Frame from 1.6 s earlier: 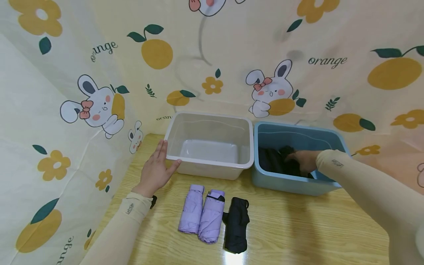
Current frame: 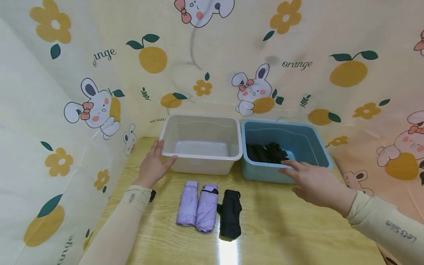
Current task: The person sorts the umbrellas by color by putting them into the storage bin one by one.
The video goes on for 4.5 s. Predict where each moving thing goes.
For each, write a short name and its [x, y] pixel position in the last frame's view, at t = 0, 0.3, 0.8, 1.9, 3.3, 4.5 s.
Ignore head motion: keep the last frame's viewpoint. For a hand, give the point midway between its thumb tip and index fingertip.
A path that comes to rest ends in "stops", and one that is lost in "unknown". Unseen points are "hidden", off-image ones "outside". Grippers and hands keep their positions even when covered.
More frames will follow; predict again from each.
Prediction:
right hand: [288, 180] [283, 205] [274, 219] [250, 219] [228, 222] [228, 222]

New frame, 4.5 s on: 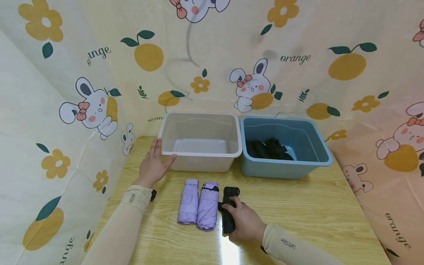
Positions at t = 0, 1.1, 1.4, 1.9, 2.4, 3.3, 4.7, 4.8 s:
black folded umbrella: [230, 210] [230, 210] [233, 210] [243, 206] [270, 198] [308, 163] [299, 136] [298, 137]
right hand: [229, 219] [231, 219] [234, 219] [245, 217] [272, 211] [313, 178] [304, 146] [302, 145]

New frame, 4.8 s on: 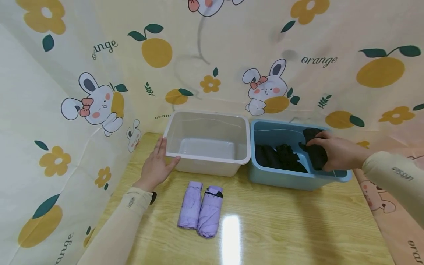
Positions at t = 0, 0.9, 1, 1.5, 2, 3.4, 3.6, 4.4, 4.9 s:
black folded umbrella: [316, 149] [302, 158] [302, 158] [304, 161] stops
right hand: [319, 156] [308, 161] [307, 161] [312, 162] [314, 159] [261, 212] [251, 220] [222, 222] [209, 218]

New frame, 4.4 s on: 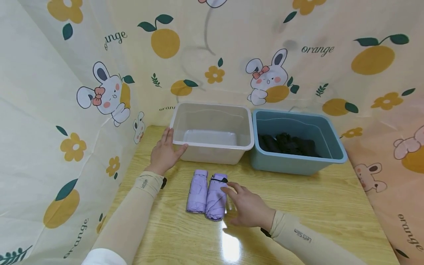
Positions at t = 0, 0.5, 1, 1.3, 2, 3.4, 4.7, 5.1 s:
purple folded umbrella with black strap: [217, 197] [216, 196] [216, 196] [215, 196] [216, 197] [253, 191] [254, 142] [240, 123]
right hand: [229, 205] [216, 203] [214, 203] [213, 203] [216, 206] [253, 206] [255, 154] [241, 131]

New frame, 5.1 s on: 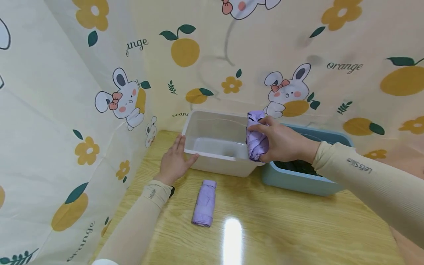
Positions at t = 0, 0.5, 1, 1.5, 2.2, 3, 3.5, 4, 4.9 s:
purple folded umbrella with black strap: [257, 136] [246, 134] [240, 141] [236, 148] [239, 147] [241, 152] stops
right hand: [257, 145] [246, 139] [242, 146] [238, 151] [240, 156] [244, 142] [252, 153] [252, 192] [243, 206]

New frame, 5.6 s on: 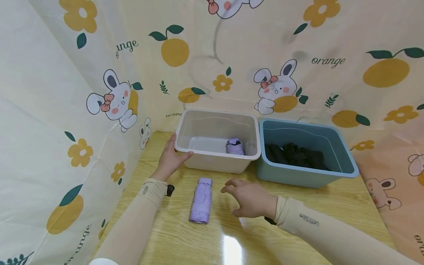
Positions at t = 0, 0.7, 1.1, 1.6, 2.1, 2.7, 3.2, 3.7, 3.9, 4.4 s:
right hand: [231, 201] [213, 205] [203, 209] [200, 211] stops

